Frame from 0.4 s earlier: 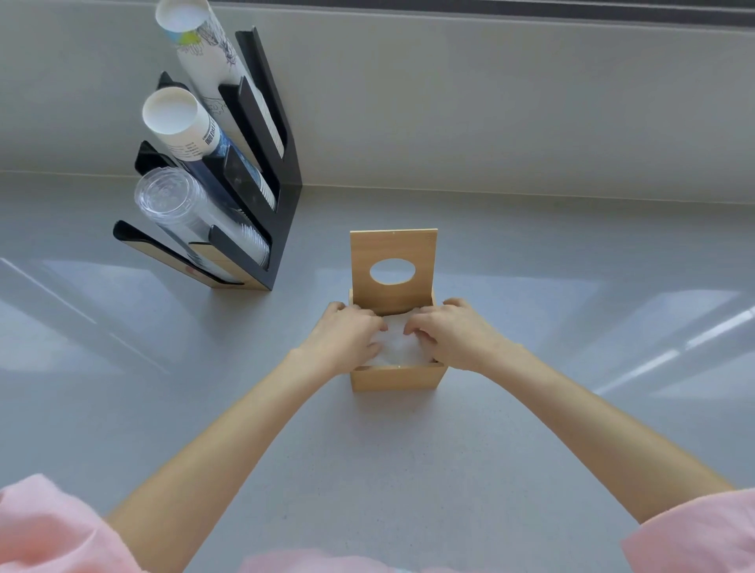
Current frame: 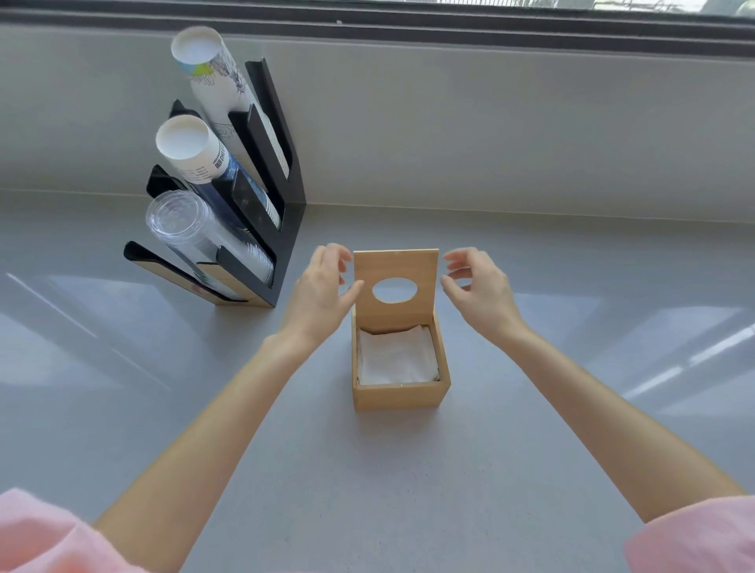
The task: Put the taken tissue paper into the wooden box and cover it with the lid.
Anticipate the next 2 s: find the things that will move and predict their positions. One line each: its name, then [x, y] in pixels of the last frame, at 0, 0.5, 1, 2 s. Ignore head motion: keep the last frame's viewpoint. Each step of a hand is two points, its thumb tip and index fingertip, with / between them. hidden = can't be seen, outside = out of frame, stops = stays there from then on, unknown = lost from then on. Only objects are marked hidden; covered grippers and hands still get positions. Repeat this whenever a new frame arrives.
wooden lid with oval hole: [395, 291] [396, 290] [396, 291] [397, 332]
left hand: [361, 277]/[352, 258] [371, 259]/[372, 249] [373, 267]/[372, 256] [362, 367]/[378, 353]
right hand: [445, 274]/[444, 256] [433, 264]/[418, 251] [436, 274]/[424, 264] [434, 371]/[420, 359]

